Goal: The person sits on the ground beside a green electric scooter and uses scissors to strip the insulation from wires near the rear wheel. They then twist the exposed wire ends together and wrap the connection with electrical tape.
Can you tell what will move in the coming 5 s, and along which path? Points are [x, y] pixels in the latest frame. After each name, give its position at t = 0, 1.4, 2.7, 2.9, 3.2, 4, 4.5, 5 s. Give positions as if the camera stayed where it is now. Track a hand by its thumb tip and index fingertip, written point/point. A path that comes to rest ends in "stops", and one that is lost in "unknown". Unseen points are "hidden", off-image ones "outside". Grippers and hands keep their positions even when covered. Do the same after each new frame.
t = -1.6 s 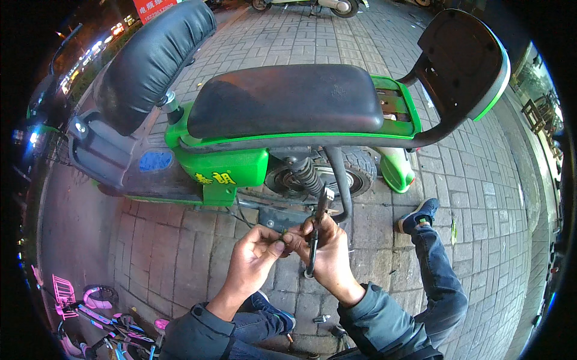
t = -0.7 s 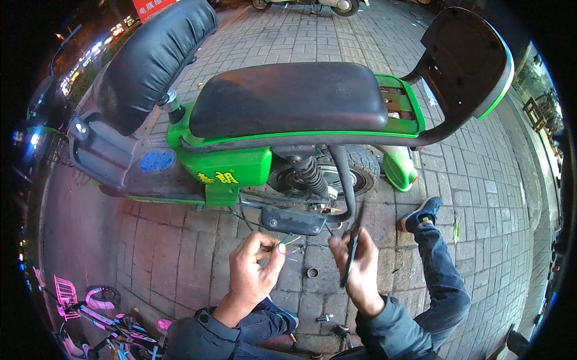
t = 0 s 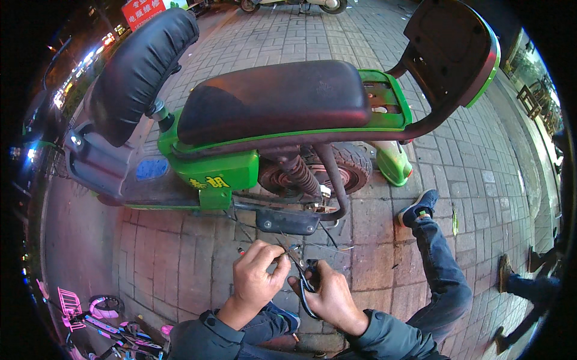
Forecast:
black-handled scissors: [303, 274] [308, 274] [349, 238] [321, 226] [317, 226] [328, 268] [305, 268] [305, 265]
black cable with multicoloured wire ends: [279, 251] [278, 257] [284, 239] [284, 236] [278, 236] [279, 236] [279, 239] [282, 245]
left hand: [284, 255]/[282, 253] [297, 271]/[289, 270] [282, 243]/[278, 239] [282, 241]/[279, 239] [279, 243]/[275, 241] [277, 240]/[273, 238] [279, 244]/[275, 242] [282, 248]/[277, 248]
right hand: [290, 282]/[314, 278] [305, 282]/[321, 269] [320, 248]/[333, 245] [294, 243]/[307, 236] [288, 239]/[302, 234] [308, 264]/[330, 266] [294, 276]/[318, 276] [296, 274]/[316, 271]

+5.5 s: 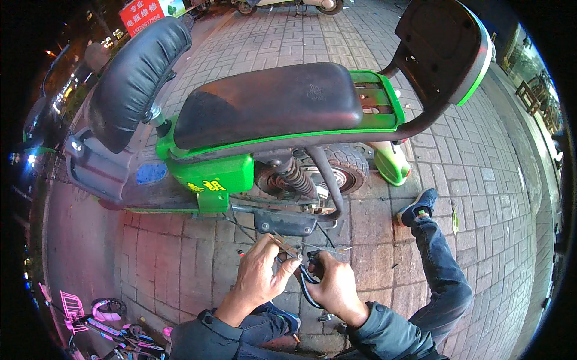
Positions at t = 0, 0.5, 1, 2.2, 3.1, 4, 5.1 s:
black-handled scissors: [303, 265] [375, 230] [326, 235] [302, 256] [313, 252] [298, 267] [301, 267]
left hand: [299, 259]/[287, 249] [293, 257]/[281, 249] [278, 245]/[275, 239] [276, 241]/[273, 239] [274, 246]/[269, 245] [272, 248]/[267, 245] [298, 255]/[280, 255]
right hand: [299, 276]/[315, 268] [356, 232]/[355, 246] [297, 246]/[313, 234] [292, 268]/[320, 262] [295, 259]/[314, 262] [288, 274]/[309, 271] [288, 272]/[305, 271]

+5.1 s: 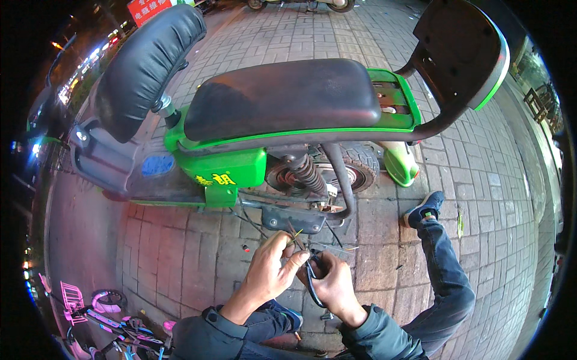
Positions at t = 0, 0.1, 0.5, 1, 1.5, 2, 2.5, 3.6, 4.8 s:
black-handled scissors: [309, 265] [311, 267] [364, 241] [329, 255] [313, 263] [314, 261] [309, 262] [316, 260] [318, 261]
black cable with multicoloured wire ends: [294, 238] [295, 238] [289, 237] [292, 236] [291, 235] [295, 235] [291, 238] [289, 249] [290, 237]
left hand: [307, 253]/[289, 253] [309, 253]/[289, 253] [290, 240]/[279, 234] [287, 238]/[286, 235] [289, 241]/[294, 236] [289, 241]/[291, 236] [289, 244]/[286, 244] [311, 263]/[303, 255] [290, 241]/[286, 243]
right hand: [296, 269]/[312, 269] [294, 271]/[309, 272] [349, 241]/[345, 255] [310, 262]/[322, 268] [301, 273]/[325, 269] [299, 273]/[320, 274] [298, 272]/[321, 267] [309, 271]/[325, 257] [308, 274]/[334, 270]

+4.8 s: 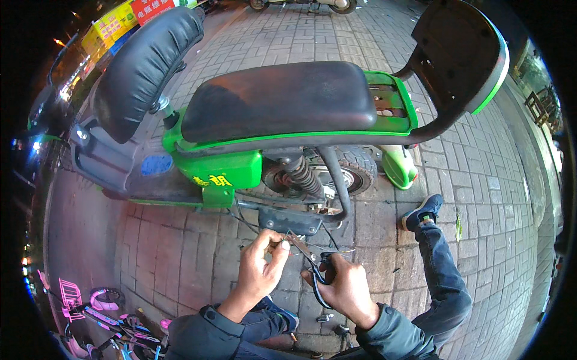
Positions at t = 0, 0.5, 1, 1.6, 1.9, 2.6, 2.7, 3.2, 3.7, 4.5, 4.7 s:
black-handled scissors: [313, 263] [311, 267] [311, 270] [318, 269] [314, 269] [313, 271] [312, 271] [316, 274] [360, 258] [312, 267] [311, 265]
left hand: [285, 243]/[281, 245] [292, 250]/[283, 246] [304, 252]/[284, 252] [308, 256]/[282, 256] [308, 257]/[290, 251] [309, 257]/[285, 260] [309, 255]/[283, 260] [313, 259]/[280, 262] [285, 241]/[282, 225] [291, 245]/[288, 240] [293, 246]/[290, 241]
right hand: [303, 276]/[329, 272] [300, 281]/[326, 277] [300, 282]/[323, 282] [305, 279]/[330, 279] [305, 280]/[329, 279] [303, 281]/[327, 283] [302, 281]/[326, 284] [310, 274]/[321, 285] [358, 260]/[349, 283] [301, 276]/[326, 276] [300, 274]/[325, 275]

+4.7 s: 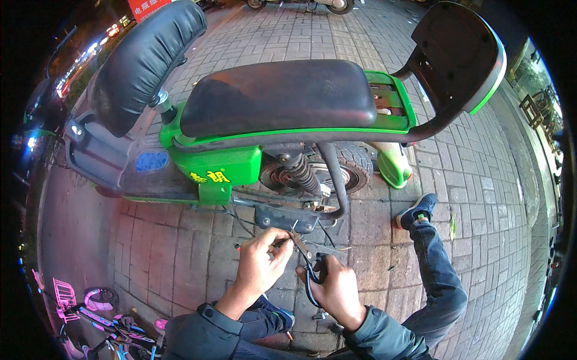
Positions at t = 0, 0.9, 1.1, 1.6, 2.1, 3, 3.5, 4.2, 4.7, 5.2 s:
black-handled scissors: [309, 262] [318, 257] [315, 261] [395, 230] [355, 267] [362, 276] stops
black cable with multicoloured wire ends: [290, 233] [290, 245] [292, 240] [300, 244] [289, 229] [288, 227] [293, 240] [312, 209] stops
thin grey wire piece: hidden hidden hidden hidden [318, 247] [318, 247] [315, 249] [327, 196] [303, 258] hidden
left hand: [291, 243]/[287, 238] [302, 259]/[301, 251] [311, 256]/[299, 250] [306, 260]/[297, 249] [280, 233]/[281, 226] [281, 232]/[280, 228] [288, 248]/[292, 236] [311, 212]/[312, 201] stops
right hand: [298, 272]/[323, 272] [316, 265]/[332, 254] [307, 267]/[327, 263] [387, 227]/[381, 247] [350, 260]/[347, 273] [325, 274]/[324, 272] [334, 245]/[324, 244] [336, 191]/[334, 196] [329, 240]/[320, 249] [319, 208]/[312, 209]

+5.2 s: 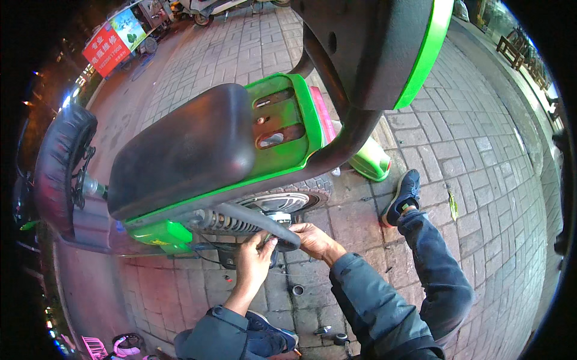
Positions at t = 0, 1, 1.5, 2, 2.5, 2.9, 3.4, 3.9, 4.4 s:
black cable with multicoloured wire ends: [268, 238] [256, 261] [250, 269] [246, 277] [250, 278] [244, 279] [237, 274] [231, 278] [250, 290]
left hand: [273, 240]/[271, 234] [260, 270]/[254, 260] [248, 277]/[246, 270] [244, 279]/[243, 272] [248, 284]/[247, 275] [238, 282]/[236, 275] [233, 278]/[233, 276] [230, 276]/[233, 276] [254, 293]/[245, 287]
right hand: [284, 233]/[278, 235] [283, 268]/[291, 251] [255, 281]/[258, 262] [249, 281]/[251, 279] [260, 278]/[255, 278] [253, 281]/[247, 281] [250, 285]/[250, 276] [241, 301]/[237, 294] [256, 291]/[256, 285]

